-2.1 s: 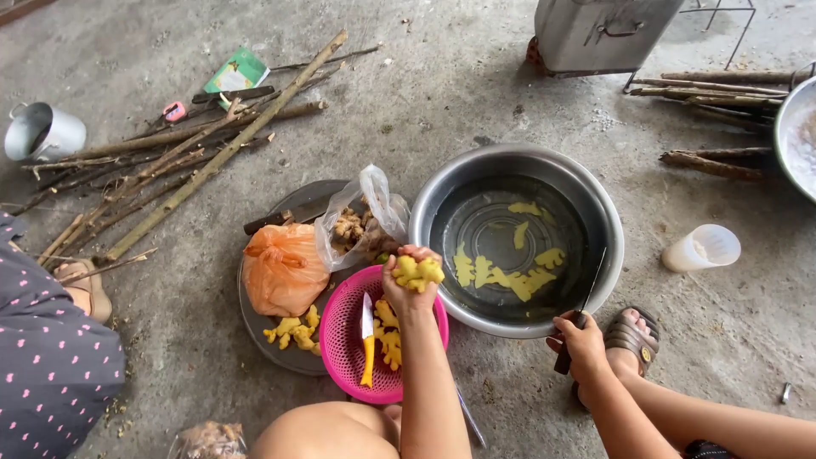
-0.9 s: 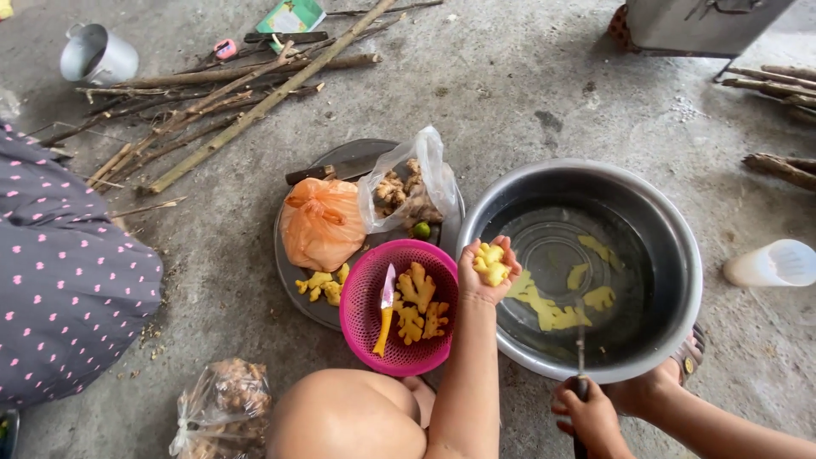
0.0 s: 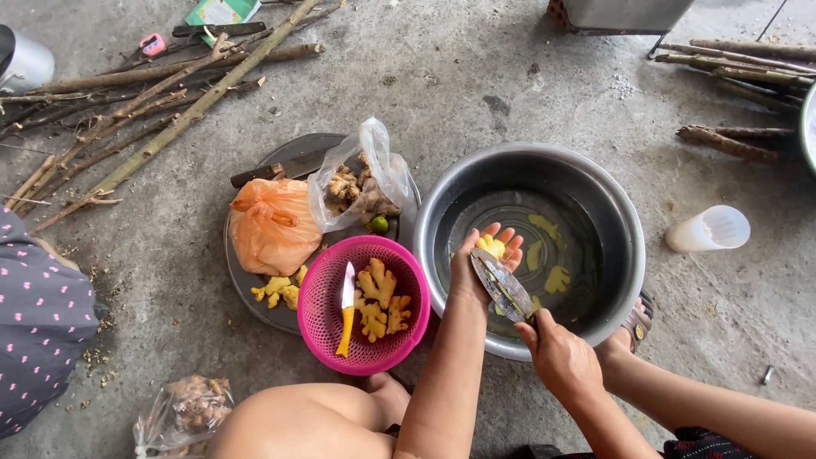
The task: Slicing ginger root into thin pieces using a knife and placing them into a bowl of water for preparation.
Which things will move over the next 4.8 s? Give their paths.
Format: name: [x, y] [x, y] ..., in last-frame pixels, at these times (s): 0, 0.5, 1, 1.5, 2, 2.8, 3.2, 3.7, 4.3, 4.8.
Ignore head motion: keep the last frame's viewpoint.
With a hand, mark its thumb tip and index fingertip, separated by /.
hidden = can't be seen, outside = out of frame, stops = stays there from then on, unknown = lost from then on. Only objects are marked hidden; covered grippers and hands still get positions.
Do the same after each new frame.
peeled ginger piece: [490, 249] [491, 247] [509, 256] [491, 258] [505, 281] [490, 264] [508, 288] [512, 296] [490, 273] [488, 283]
large black-handled knife: [509, 293] [510, 295] [518, 287] [507, 301] [521, 288] [509, 300] [522, 294] [532, 288] [534, 295] [545, 278]
left hand: [474, 233]/[494, 225] [476, 233]/[493, 225] [491, 240]/[512, 232] [475, 241]/[490, 237] [497, 251]/[512, 242] [475, 248]/[488, 245] [501, 260]/[518, 251] [497, 259]/[524, 263] [485, 244]/[481, 240] [477, 235]/[492, 257]
right hand: [521, 325]/[542, 334] [523, 326]/[545, 336] [530, 317]/[550, 328] [522, 330]/[543, 344] [531, 321]/[550, 331] [520, 334]/[543, 344] [531, 327]/[550, 337] [536, 322]/[555, 329] [538, 324]/[541, 334] [550, 316]/[562, 318]

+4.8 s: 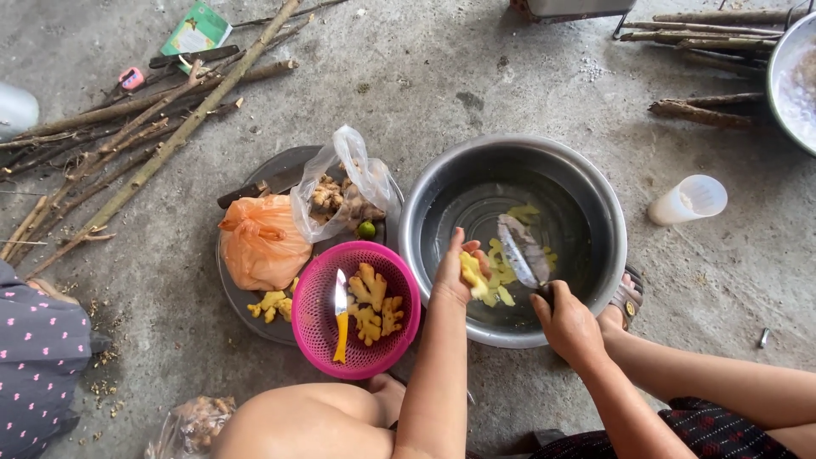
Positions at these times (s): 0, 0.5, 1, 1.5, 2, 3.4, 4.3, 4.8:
peeled ginger piece: [473, 273] [465, 262] [473, 254] [474, 251] [484, 253] [501, 286] [479, 263] [487, 258]
large black-handled knife: [528, 261] [501, 304] [491, 287] [489, 292] [492, 290] [516, 268] [496, 300] [496, 291]
left hand: [457, 226]/[474, 247] [444, 228]/[451, 239] [449, 229]/[465, 238] [461, 231]/[475, 230] [472, 234]/[484, 232] [493, 252]/[517, 242] [467, 245]/[477, 246] [467, 239]/[486, 237]
right hand: [536, 298]/[548, 299] [501, 323]/[501, 327] [505, 319]/[526, 324] [500, 321]/[527, 329] [506, 318]/[528, 324] [526, 304]/[548, 305] [510, 331]/[532, 336] [510, 329]/[529, 323]

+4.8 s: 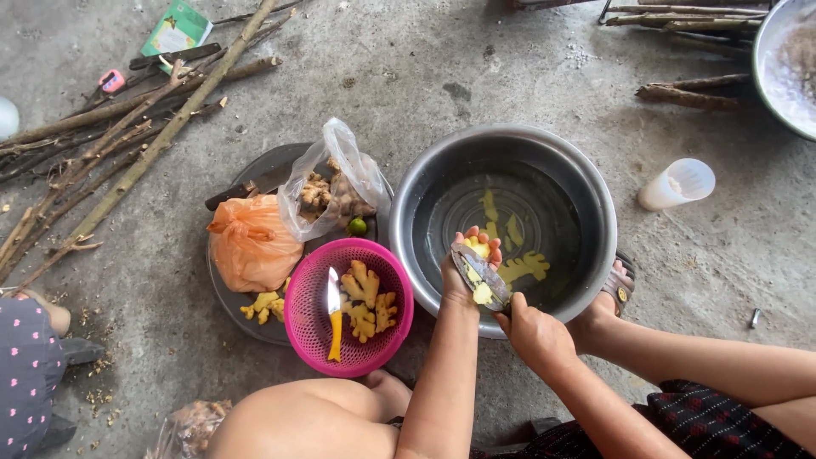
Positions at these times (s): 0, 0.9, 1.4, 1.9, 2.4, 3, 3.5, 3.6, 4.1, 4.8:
peeled ginger piece: [476, 251] [463, 265] [493, 285] [466, 264] [474, 257] [466, 262] [485, 285] [483, 288] [485, 279] [494, 280]
large black-handled knife: [486, 283] [490, 279] [511, 262] [480, 296] [483, 288] [483, 285] [495, 276] [492, 278] [503, 267] [518, 259]
left hand: [455, 233]/[473, 230] [446, 236]/[473, 227] [483, 258]/[499, 256] [451, 248]/[460, 247] [451, 239]/[468, 237] [447, 240]/[470, 232] [480, 262]/[496, 252] [472, 259]/[494, 251] [469, 251]/[493, 242] [480, 253]/[494, 260]
right hand: [501, 321]/[520, 314] [502, 319]/[521, 314] [513, 295]/[535, 297] [497, 329]/[518, 330] [499, 323]/[517, 318] [498, 323]/[517, 316] [505, 312]/[525, 308] [505, 315]/[523, 311] [514, 304]/[533, 302] [541, 291]/[544, 288]

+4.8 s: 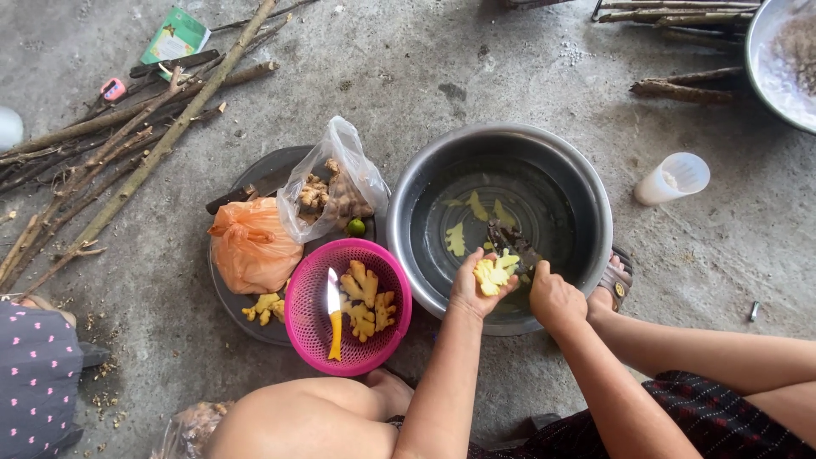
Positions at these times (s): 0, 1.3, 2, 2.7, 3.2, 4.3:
peeled ginger piece: [493, 273] [447, 247] [464, 247] [463, 250] [478, 275] [490, 279]
large black-handled knife: [518, 251] [464, 281] [472, 277] [474, 274] [479, 259] [495, 257]
left hand: [479, 246]/[493, 253] [433, 227]/[447, 226] [446, 228]/[459, 226] [457, 231]/[460, 227] [464, 242]/[482, 237] [477, 252]/[498, 244]
right hand: [541, 283]/[544, 280] [483, 313]/[503, 312] [494, 316]/[511, 306] [499, 311]/[513, 307] [505, 300]/[515, 279] [520, 293]/[527, 289]

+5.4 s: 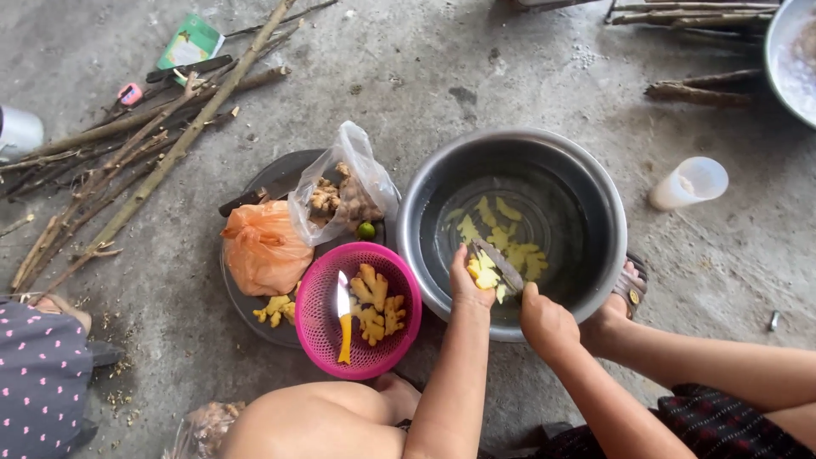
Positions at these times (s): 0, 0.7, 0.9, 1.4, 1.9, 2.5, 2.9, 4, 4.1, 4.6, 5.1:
peeled ginger piece: [482, 270] [486, 273] [489, 275] [496, 280] [513, 283] [484, 278] [460, 271] [468, 262] [471, 263] [462, 259] [484, 279]
large black-handled knife: [504, 269] [505, 258] [505, 259] [508, 256] [520, 254] [515, 270] [495, 274] [481, 289] [482, 290] [481, 289] [488, 279]
left hand: [458, 244]/[478, 242] [474, 254]/[483, 248] [474, 254]/[485, 252] [483, 265]/[490, 259] [500, 269]/[505, 259] [481, 252]/[483, 254] [446, 243]/[455, 246] [456, 238]/[467, 243] [459, 239]/[470, 244] [455, 236]/[466, 234] [474, 249]/[487, 249]
right hand: [534, 307]/[533, 303] [532, 299]/[534, 294] [532, 297]/[533, 294] [530, 292]/[536, 293] [539, 289]/[545, 291] [520, 272]/[518, 299] [500, 296]/[514, 302] [494, 319]/[519, 319] [496, 320]/[521, 319] [507, 325]/[521, 319] [517, 310]/[524, 308]

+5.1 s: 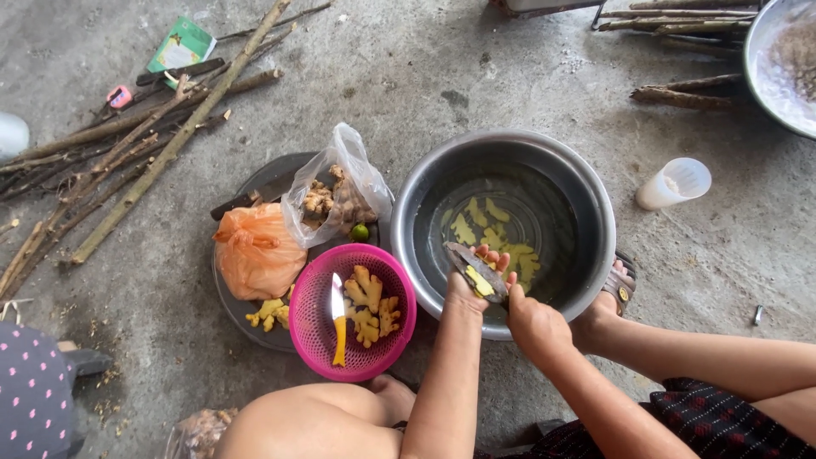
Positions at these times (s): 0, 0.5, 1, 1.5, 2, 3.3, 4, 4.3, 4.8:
large black-handled knife: [483, 277] [482, 277] [485, 267] [485, 272] [491, 264] [487, 263] [491, 267] [490, 269] [496, 261]
left hand: [469, 248]/[482, 247] [457, 243]/[470, 239] [470, 256]/[491, 242] [456, 247]/[476, 235] [471, 258]/[490, 249] [455, 244]/[476, 254] [459, 245]/[467, 257] [456, 248]/[466, 263] [479, 250]/[477, 256]
right hand: [512, 307]/[519, 304] [512, 316]/[517, 307] [510, 295]/[519, 299] [516, 306]/[520, 301] [517, 296]/[523, 297] [516, 298]/[515, 296] [520, 300]/[519, 292] [519, 304]/[518, 297] [528, 297]/[525, 293]

